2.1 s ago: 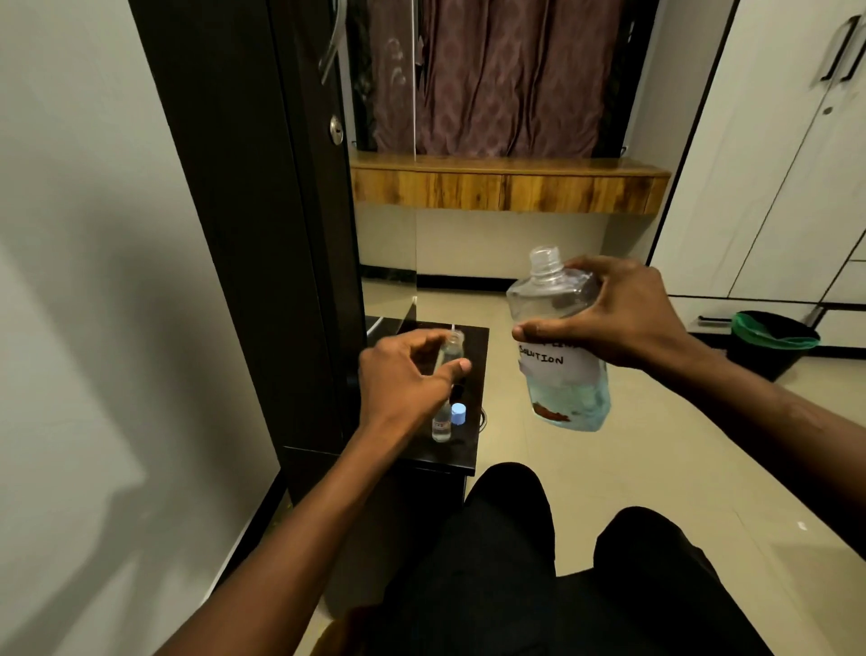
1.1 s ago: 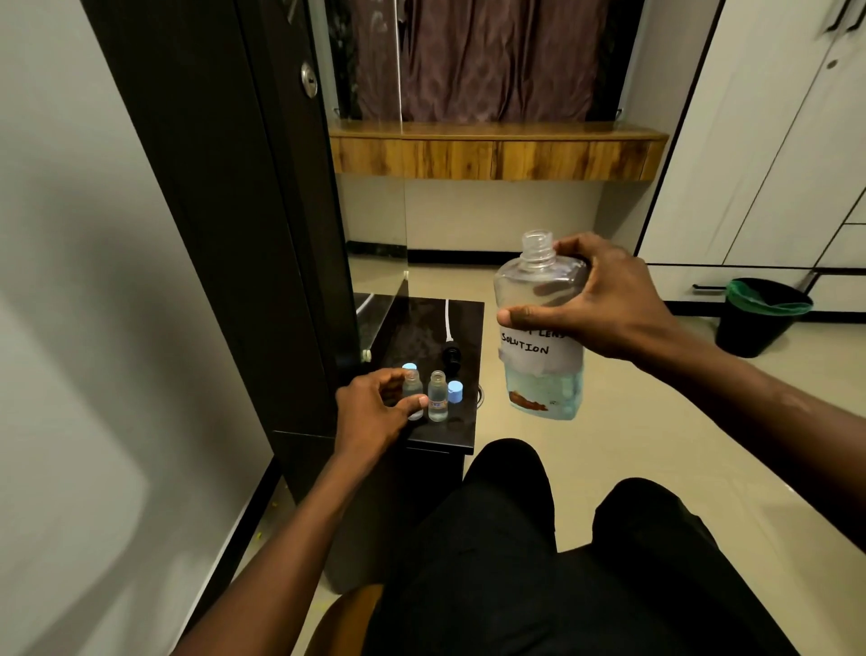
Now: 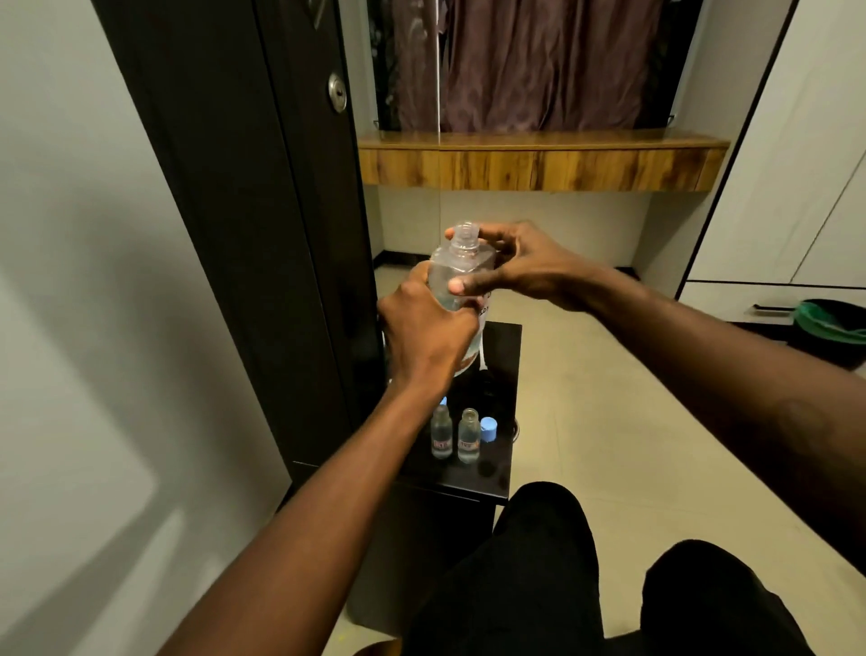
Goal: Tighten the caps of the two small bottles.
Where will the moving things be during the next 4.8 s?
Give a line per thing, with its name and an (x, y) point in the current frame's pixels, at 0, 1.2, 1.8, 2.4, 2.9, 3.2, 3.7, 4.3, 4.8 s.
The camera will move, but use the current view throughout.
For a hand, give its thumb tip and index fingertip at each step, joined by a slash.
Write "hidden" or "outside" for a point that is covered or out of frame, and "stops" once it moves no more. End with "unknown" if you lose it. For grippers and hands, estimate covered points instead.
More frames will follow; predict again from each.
large labeled solution bottle: (461, 291) (424, 331) stops
small clear bottle: (441, 434) (441, 434) (443, 432) (436, 423) (436, 378) (454, 391) (465, 416) (444, 406) (426, 401)
small blue cap: (442, 402) (442, 402) (435, 402) (439, 401) (447, 331) (466, 347) (482, 369) (457, 356) (436, 352)
left hand: (480, 297)/(450, 270) (432, 424)/(407, 387) (461, 452)/(440, 402) (454, 435)/(439, 399) (458, 391)/(435, 353) (478, 395)/(455, 351) (493, 406)/(461, 357) (478, 394)/(450, 350) (451, 397)/(437, 352)
right hand: (460, 288)/(452, 238) (437, 310)/(454, 273) (454, 400)/(423, 392) (455, 401)/(426, 399) (472, 330)/(448, 313) (494, 338)/(460, 319) (465, 326)/(497, 351) (458, 355)/(449, 336) (431, 356)/(429, 342)

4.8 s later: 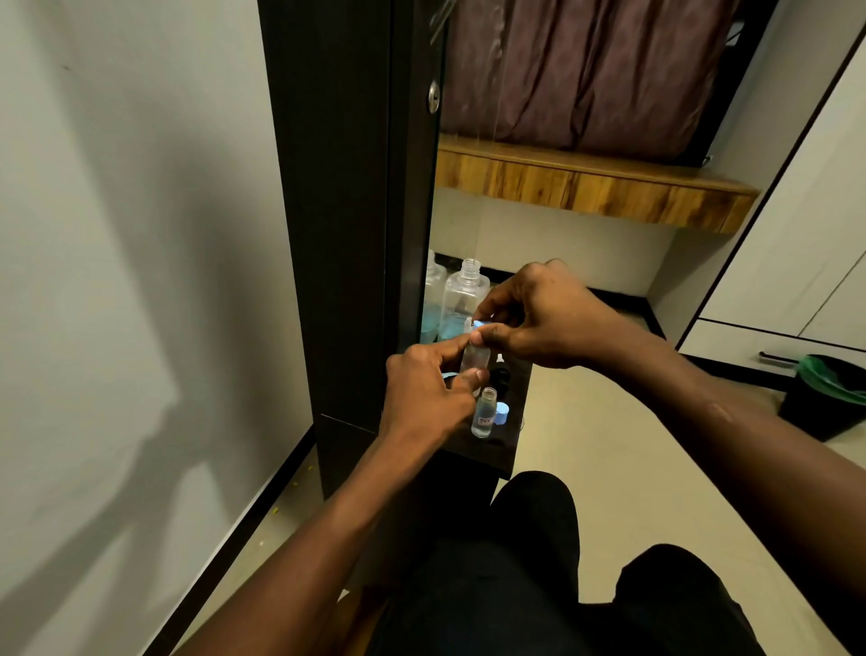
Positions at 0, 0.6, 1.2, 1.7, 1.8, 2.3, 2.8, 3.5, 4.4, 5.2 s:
small clear bottle: (475, 358) (448, 384) stops
small clear bottle: (484, 414) (484, 414) (484, 414) (484, 414) (484, 412) (485, 407) (497, 381) (515, 373) (509, 367) (499, 372)
small blue cap: (479, 327) (451, 353) (448, 362) stops
small blue cap: (501, 413) (501, 413) (501, 413) (501, 413) (501, 413) (500, 412) (513, 347) (528, 349) (520, 342) (509, 344)
left hand: (482, 370)/(475, 330) (441, 413)/(431, 382) (452, 423)/(442, 392) (499, 431)/(474, 391) (504, 430)/(482, 393) (503, 416)/(486, 385) (515, 395)/(497, 362) (534, 380)/(516, 351) (527, 369)/(507, 344) (516, 376)/(508, 349)
right hand: (473, 331)/(471, 319) (441, 363)/(458, 357) (440, 371)/(448, 354) (522, 393)/(513, 384) (520, 410)/(510, 394) (503, 417)/(497, 404) (524, 350)/(510, 336) (510, 340)/(544, 348) (497, 321)/(533, 339) (504, 352)/(505, 343)

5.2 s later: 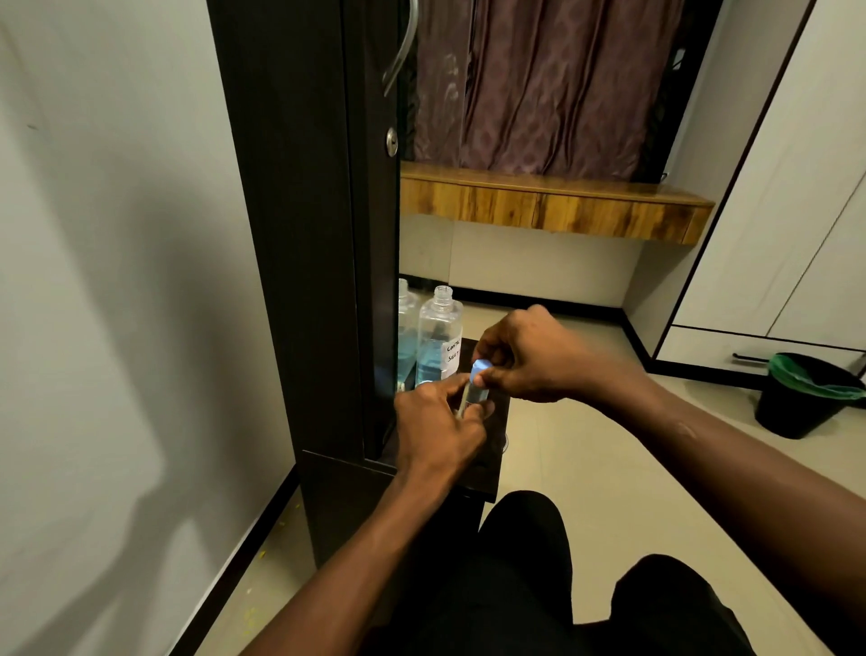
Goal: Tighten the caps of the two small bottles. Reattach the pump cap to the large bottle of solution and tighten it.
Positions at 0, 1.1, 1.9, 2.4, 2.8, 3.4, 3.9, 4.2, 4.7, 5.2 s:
large labeled solution bottle: (438, 339) (438, 339) (438, 339) (438, 339) (438, 339) (438, 339) (454, 327) (474, 361) (583, 393) (579, 386)
small clear bottle: (474, 396) (443, 420) stops
small blue cap: (480, 369) (442, 392) (433, 388) (447, 389) stops
black pump cap with tube: (479, 387) (479, 387) (479, 387) (479, 387) (483, 385) (484, 382) (510, 364) (564, 341) (795, 167) outside
left hand: (491, 399)/(481, 373) (438, 444)/(425, 428) (436, 444)/(423, 426) (436, 379)/(419, 365) (467, 309)/(430, 283) (479, 320)/(440, 296) (484, 327)/(453, 303) (517, 334)/(481, 299) (632, 372)/(605, 327) (636, 373)/(608, 322)
right hand: (477, 376)/(478, 368) (444, 401)/(442, 386) (433, 399)/(433, 377) (461, 395)/(463, 377) (502, 404)/(476, 393) (479, 402)/(475, 406) (526, 387)/(503, 388) (576, 358)/(542, 343) (742, 194)/(744, 168) (862, 88)/(848, 72)

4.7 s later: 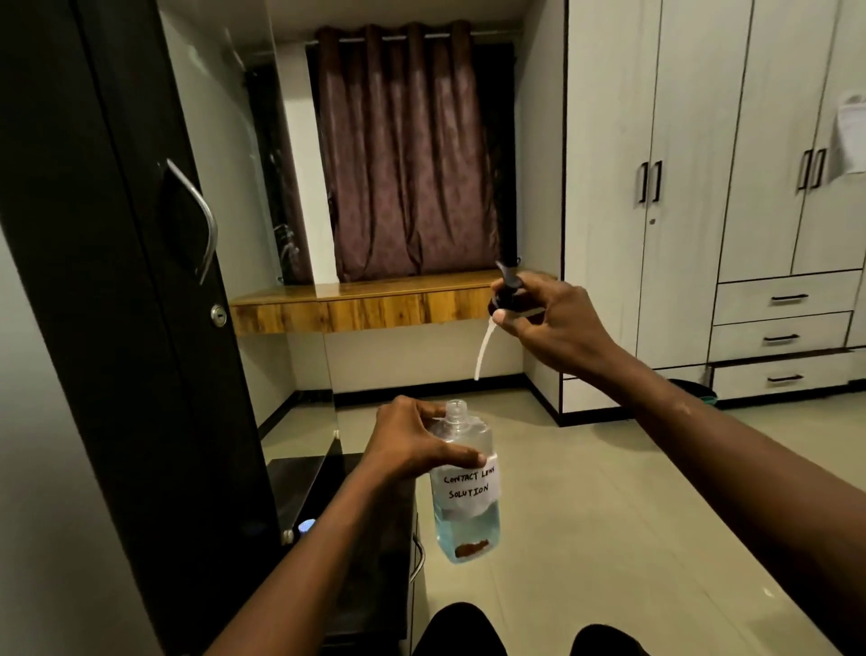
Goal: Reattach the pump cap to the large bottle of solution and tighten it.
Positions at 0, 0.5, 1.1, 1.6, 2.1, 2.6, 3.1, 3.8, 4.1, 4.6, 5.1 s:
large labeled solution bottle: (464, 484) (458, 478) (482, 455) (469, 447) (471, 444) (464, 441) (457, 440) (455, 438) (449, 437) (405, 430) (357, 476)
black pump cap with tube: (510, 293) (535, 227) (463, 330) (459, 339) (456, 337) (458, 344) (453, 347) (441, 344) (440, 346) (399, 354) (343, 400)
left hand: (479, 460)/(455, 422) (479, 462)/(455, 418) (489, 424)/(469, 387) (482, 414)/(458, 384) (479, 410)/(454, 381) (482, 405)/(436, 353) (474, 410)/(434, 354) (461, 411)/(440, 374) (456, 416)/(435, 380) (403, 426)/(394, 390) (354, 456)/(327, 435)
right hand: (501, 307)/(499, 287) (530, 240)/(525, 227) (472, 344)/(450, 328) (447, 368)/(473, 347) (461, 367)/(452, 300) (455, 342)/(456, 292) (443, 363)/(445, 303) (428, 359)/(437, 319) (434, 380)/(431, 330) (378, 384)/(394, 343) (330, 425)/(343, 388)

